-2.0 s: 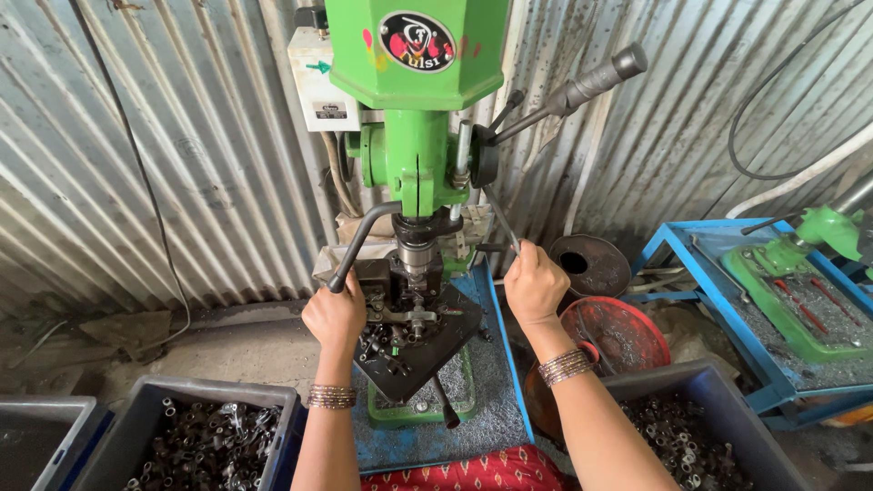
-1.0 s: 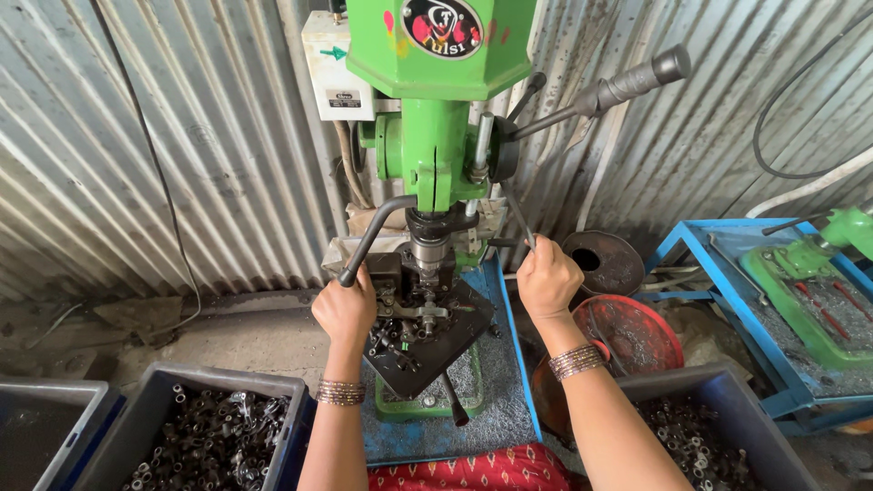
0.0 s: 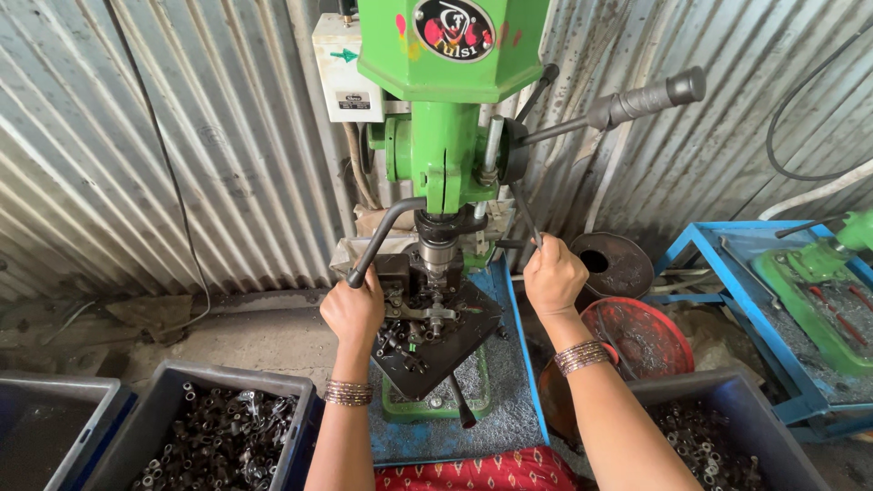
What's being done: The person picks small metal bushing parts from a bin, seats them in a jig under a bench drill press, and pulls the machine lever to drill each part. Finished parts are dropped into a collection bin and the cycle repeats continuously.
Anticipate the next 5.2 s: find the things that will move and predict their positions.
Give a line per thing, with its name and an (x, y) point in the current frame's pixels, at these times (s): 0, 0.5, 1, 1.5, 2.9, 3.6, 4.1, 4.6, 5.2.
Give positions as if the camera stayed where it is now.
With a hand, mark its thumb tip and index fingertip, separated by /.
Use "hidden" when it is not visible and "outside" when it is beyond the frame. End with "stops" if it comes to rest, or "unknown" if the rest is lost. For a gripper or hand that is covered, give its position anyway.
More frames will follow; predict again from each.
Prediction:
metal toggle clamp: (400, 312) (398, 310) (377, 319) (377, 319) (377, 319) (377, 319) (377, 311) (398, 313) (399, 313)
small metal bushing: hidden hidden (436, 309) (537, 369) hidden hidden hidden hidden hidden
small metal bushing: hidden hidden hidden hidden (442, 306) (435, 289) (435, 287) hidden hidden
left hand: (371, 264)/(365, 268) (369, 271)/(356, 258) (421, 309)/(420, 291) (538, 378)/(517, 332) (426, 299)/(436, 300) (428, 285)/(411, 273) (379, 303)/(369, 294) (377, 264)/(370, 254) (379, 262)/(369, 251)
right hand: (541, 242)/(542, 235) (534, 240)/(537, 229) (569, 266)/(567, 260) (567, 265)/(564, 261) (566, 267)/(563, 263) (567, 269)/(564, 264) (569, 268)/(566, 263) (563, 271)/(558, 263) (553, 256)/(555, 244)

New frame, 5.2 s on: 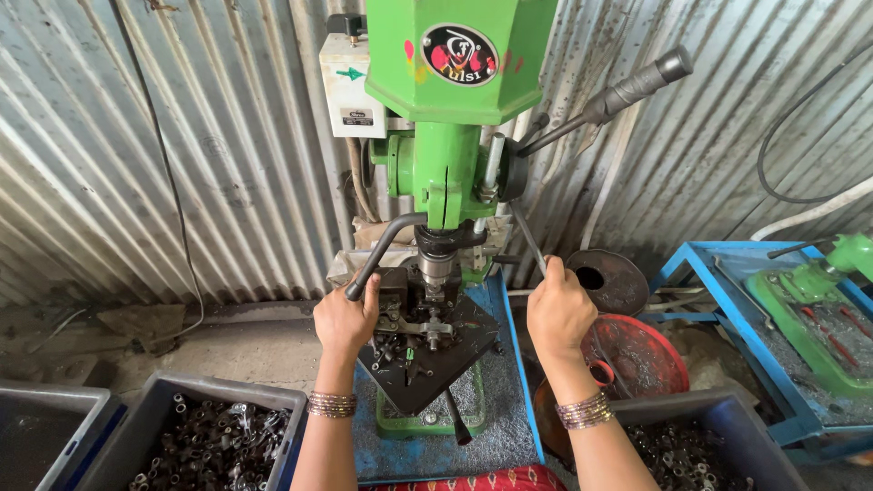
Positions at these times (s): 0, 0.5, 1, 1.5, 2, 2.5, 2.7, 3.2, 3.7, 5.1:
metal toggle clamp: (396, 326) (395, 326) (395, 326) (395, 326) (394, 326) (392, 325) (392, 324) (392, 326) (376, 326) (368, 327)
left hand: (377, 275)/(367, 264) (376, 276)/(365, 269) (375, 274)/(360, 295) (376, 274)/(362, 289) (376, 275)/(364, 285) (374, 274)/(358, 303) (374, 275)/(358, 301) (372, 275)/(363, 278) (372, 321)/(348, 304) (427, 372)/(419, 360)
right hand: (550, 273)/(551, 261) (549, 268)/(549, 259) (544, 266)/(546, 258) (543, 262)/(544, 256) (540, 258)/(541, 256) (538, 256)/(540, 254) (537, 256)/(539, 254) (530, 252)/(532, 241) (558, 289)/(554, 279) (553, 282)/(551, 274)

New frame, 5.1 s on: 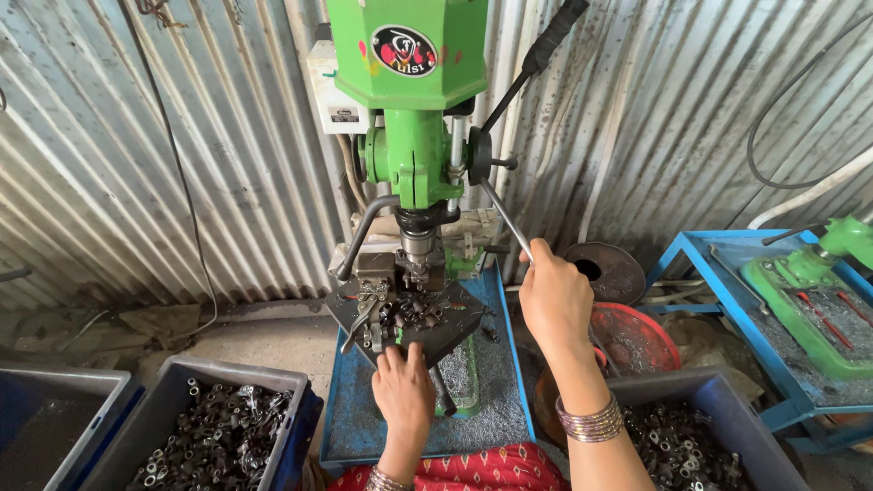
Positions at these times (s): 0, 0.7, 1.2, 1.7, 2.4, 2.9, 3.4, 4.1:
metal toggle clamp: (366, 314) (366, 314) (377, 310) (392, 312) stops
small metal bushing: (400, 346) (422, 291) (422, 288) hidden hidden hidden hidden hidden
left hand: (421, 355)/(414, 344) (412, 284)/(412, 278) (358, 272)/(340, 263) (375, 258)/(362, 270) stops
right hand: (533, 264)/(531, 256) (534, 266)/(532, 259) (525, 264)/(536, 260) (515, 237)/(535, 259) (515, 234)/(526, 247) stops

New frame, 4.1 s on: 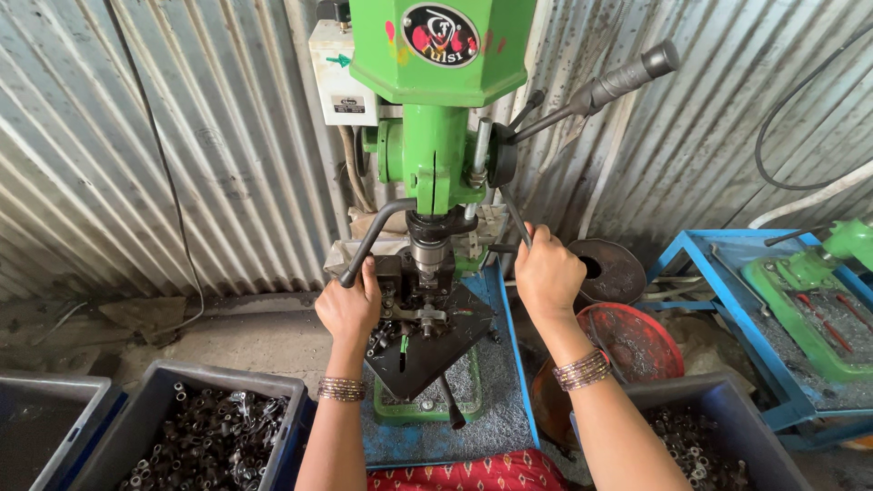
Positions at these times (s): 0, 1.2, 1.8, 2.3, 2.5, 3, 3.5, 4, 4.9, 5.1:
metal toggle clamp: (394, 312) (396, 312) (396, 314) (395, 313) (394, 314) (368, 319) stops
small metal bushing: hidden hidden hidden hidden hidden (434, 304) (454, 334) hidden hidden hidden
small metal bushing: hidden hidden hidden hidden hidden hidden hidden (428, 318) (424, 309) (425, 291)
left hand: (370, 258)/(363, 274) (372, 259)/(365, 278) (372, 259)/(364, 279) (372, 259)/(365, 261) (375, 277)/(357, 270) (410, 300)/(423, 285) (429, 325)/(450, 312) (451, 337)/(444, 313) (418, 303)/(417, 299) (407, 288)/(404, 283)
right hand: (524, 230)/(536, 244) (527, 225)/(537, 241) (526, 223)/(535, 236) (522, 217)/(528, 221) (524, 220)/(529, 230) (543, 248)/(543, 243) stops

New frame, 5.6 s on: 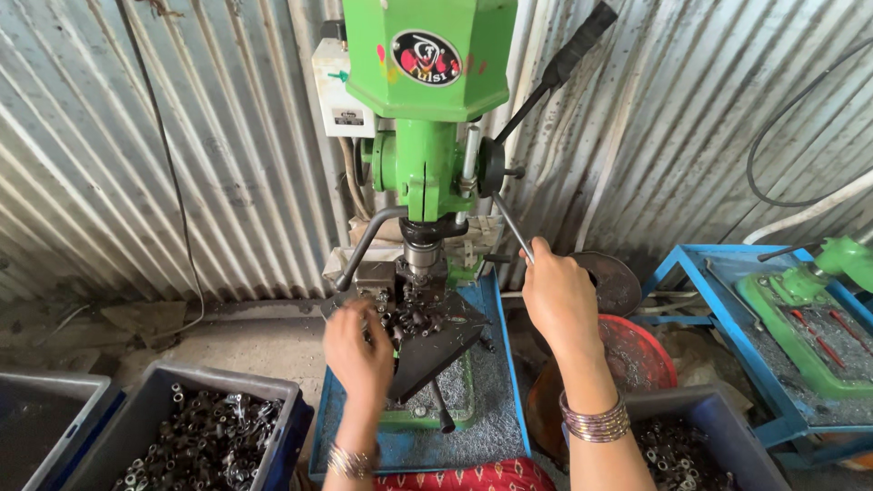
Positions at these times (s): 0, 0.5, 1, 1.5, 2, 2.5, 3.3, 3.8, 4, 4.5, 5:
metal toggle clamp: (367, 321) (389, 318) (393, 320) (391, 319) (390, 319) (392, 319) (392, 319) (392, 320) (392, 321) (370, 318) (364, 327)
left hand: (372, 310)/(370, 302) (374, 274)/(360, 274) (379, 274)/(362, 279) (376, 273)/(361, 279) (374, 272)/(361, 277) (372, 272)/(361, 276) (373, 272)/(362, 276) (373, 273)/(363, 279) (374, 275)/(363, 282) (381, 311)/(350, 288) (394, 301)/(409, 289)
right hand: (529, 260)/(530, 254) (530, 265)/(530, 251) (524, 260)/(527, 238) (521, 258)/(524, 235) (522, 256)/(523, 233) (521, 255)/(523, 233) (521, 251)/(522, 230) (520, 244)/(520, 224) (515, 238)/(517, 216) (524, 264)/(527, 244) (527, 261)/(524, 251)

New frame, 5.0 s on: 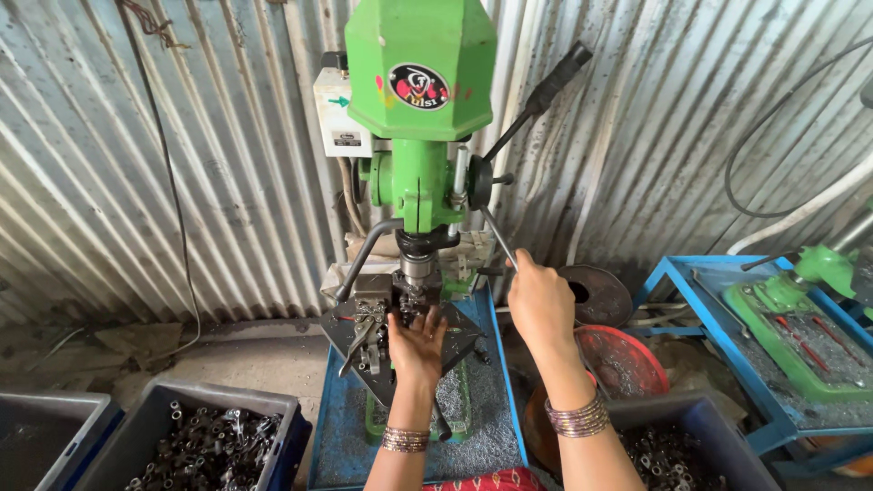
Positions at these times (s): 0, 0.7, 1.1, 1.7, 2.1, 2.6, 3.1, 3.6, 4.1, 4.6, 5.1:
metal toggle clamp: (363, 336) (363, 336) (363, 336) (363, 336) (363, 336) (363, 336) (387, 331) stops
small metal bushing: (416, 316) (468, 371) hidden hidden hidden hidden hidden hidden hidden hidden hidden
small metal bushing: hidden hidden hidden (423, 327) (419, 318) (420, 307) hidden hidden hidden hidden hidden
left hand: (390, 314)/(405, 302) (445, 353)/(467, 348) (472, 358)/(468, 334) (441, 322)/(437, 319) (411, 316)/(400, 302) (428, 329)/(411, 308) (371, 278)/(353, 258) (375, 280)/(365, 290) stops

